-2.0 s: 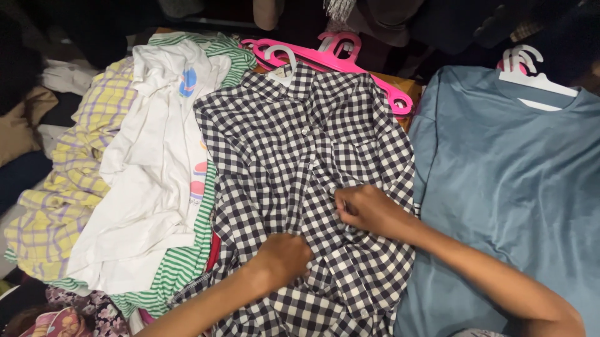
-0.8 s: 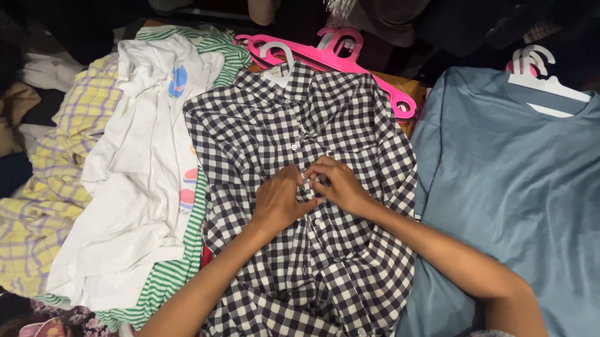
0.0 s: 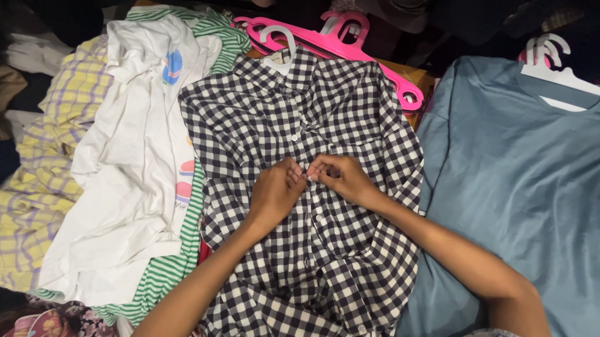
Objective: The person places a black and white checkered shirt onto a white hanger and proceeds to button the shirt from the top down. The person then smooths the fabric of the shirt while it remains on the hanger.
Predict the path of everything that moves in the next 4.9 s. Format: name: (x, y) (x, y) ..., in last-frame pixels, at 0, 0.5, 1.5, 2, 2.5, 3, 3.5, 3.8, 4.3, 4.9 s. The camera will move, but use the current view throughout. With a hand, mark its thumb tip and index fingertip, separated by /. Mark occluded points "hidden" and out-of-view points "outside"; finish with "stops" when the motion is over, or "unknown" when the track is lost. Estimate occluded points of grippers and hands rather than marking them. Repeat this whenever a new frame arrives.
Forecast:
left hand: (304, 185)/(300, 185) (307, 179)/(310, 177) (312, 182)/(310, 176) (310, 182)/(311, 173) (319, 186)/(312, 181) (306, 208)/(289, 197) (305, 193)/(289, 191) (302, 198)/(293, 188) (306, 198)/(305, 194) (305, 194)/(307, 192)
right hand: (312, 177)/(310, 174) (316, 176)/(314, 166) (320, 177)/(317, 169) (318, 170)/(322, 153) (316, 165)/(304, 136) (316, 179)/(302, 157) (314, 195)/(312, 189) (318, 194)/(310, 187) (318, 191)/(314, 183) (318, 188)/(315, 184)

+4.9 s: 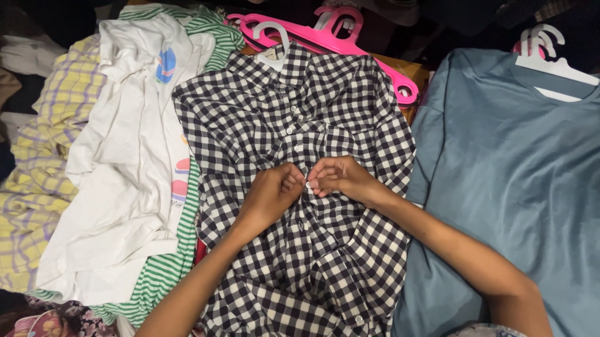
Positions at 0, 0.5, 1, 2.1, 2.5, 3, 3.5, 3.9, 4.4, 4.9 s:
black and white checkered shirt: (300, 182) (301, 180) (302, 180) (302, 181) (298, 176) (295, 177) (296, 187) (297, 195) (301, 188) (300, 188)
left hand: (300, 190)/(302, 188) (302, 194)/(307, 185) (307, 193)/(307, 181) (311, 195)/(306, 177) (316, 286)/(310, 270) (273, 248)/(254, 235) (271, 282)/(300, 272) (258, 252)/(262, 272) (310, 275)/(305, 252) (256, 251)/(275, 230)
right hand: (314, 183)/(310, 180) (313, 183)/(310, 182) (314, 182)/(312, 177) (316, 170)/(306, 163) (322, 160)/(314, 114) (320, 164)/(314, 129) (344, 240)/(334, 234) (442, 211)/(443, 230) (360, 259)/(332, 261) (384, 257)/(382, 264)

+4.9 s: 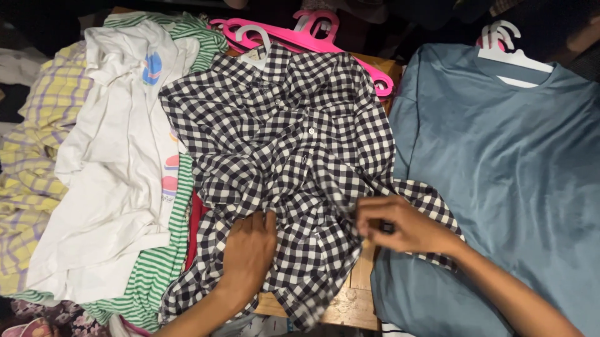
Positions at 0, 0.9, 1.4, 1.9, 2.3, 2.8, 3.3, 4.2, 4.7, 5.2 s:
black and white checkered shirt: (284, 174) (288, 178) (287, 172) (286, 167) (285, 162) stops
left hand: (245, 239)/(262, 218) (307, 207)/(311, 203) (322, 198)/(306, 184) (304, 183)/(302, 181) (305, 177)/(307, 177) (305, 178)/(307, 175) (307, 185)/(308, 173) (309, 179)/(311, 169) (318, 178)/(316, 179) (316, 175)/(311, 180)
right hand: (365, 230)/(363, 238) (344, 196)/(332, 191) (326, 195)/(325, 190) (323, 188)/(316, 185) (319, 181)/(314, 174) stops

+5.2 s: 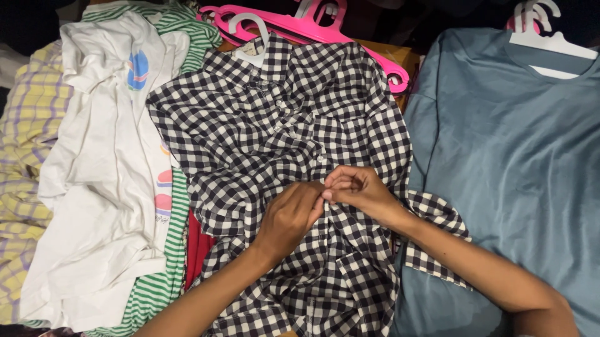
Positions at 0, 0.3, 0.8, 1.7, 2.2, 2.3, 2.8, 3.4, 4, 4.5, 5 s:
left hand: (324, 196)/(319, 200) (326, 197)/(317, 205) (327, 198)/(324, 192) (307, 181)/(305, 173) (294, 168)/(290, 156) (303, 178)/(299, 167) (293, 201)/(303, 198) (309, 199)/(306, 201) (312, 193)/(315, 191) (314, 192)/(303, 189) (317, 192)/(318, 188)
right hand: (327, 196)/(324, 189) (331, 195)/(329, 191) (333, 195)/(332, 190) (317, 212)/(316, 173) (335, 177)/(319, 174) (336, 181)/(327, 163) (344, 168)/(328, 166) (330, 182)/(326, 177) (325, 192)/(322, 187) (325, 194)/(324, 185) (326, 194)/(326, 183)

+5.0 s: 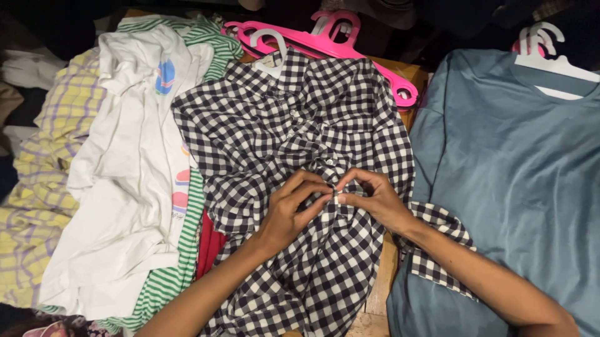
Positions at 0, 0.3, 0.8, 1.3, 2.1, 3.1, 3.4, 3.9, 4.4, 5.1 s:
black and white checkered shirt: (303, 183) (303, 184) (301, 184) (300, 183) (302, 199) (296, 208) (298, 210) (301, 249) (301, 239) (293, 235)
left hand: (329, 196)/(330, 193) (333, 202)/(331, 192) (333, 211)/(335, 202) (327, 208)/(328, 198) (282, 286)/(310, 274) (298, 314)/(308, 309) outside outside (250, 307)/(253, 291) (206, 333)/(206, 334)
right hand: (337, 199)/(337, 189) (339, 201)/(340, 190) (335, 208)/(338, 202) (336, 208)/(339, 205) (336, 287)/(341, 264) (379, 248)/(376, 238) (374, 258)/(367, 250) outside (382, 305)/(364, 274) (440, 276)/(449, 257)

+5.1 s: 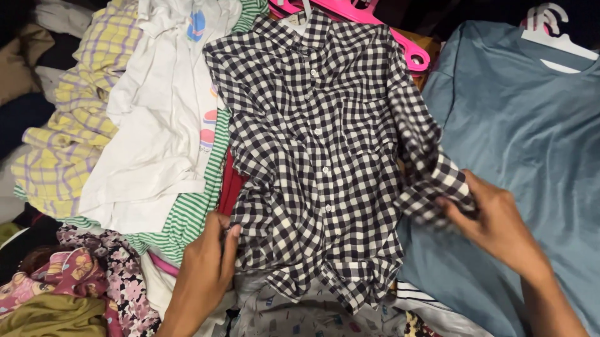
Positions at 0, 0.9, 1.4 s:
left hand: (235, 232)/(235, 235) (252, 271)/(251, 253) (245, 290)/(274, 225)
right hand: (442, 204)/(451, 187) (399, 264)/(361, 255) (406, 225)/(371, 224)

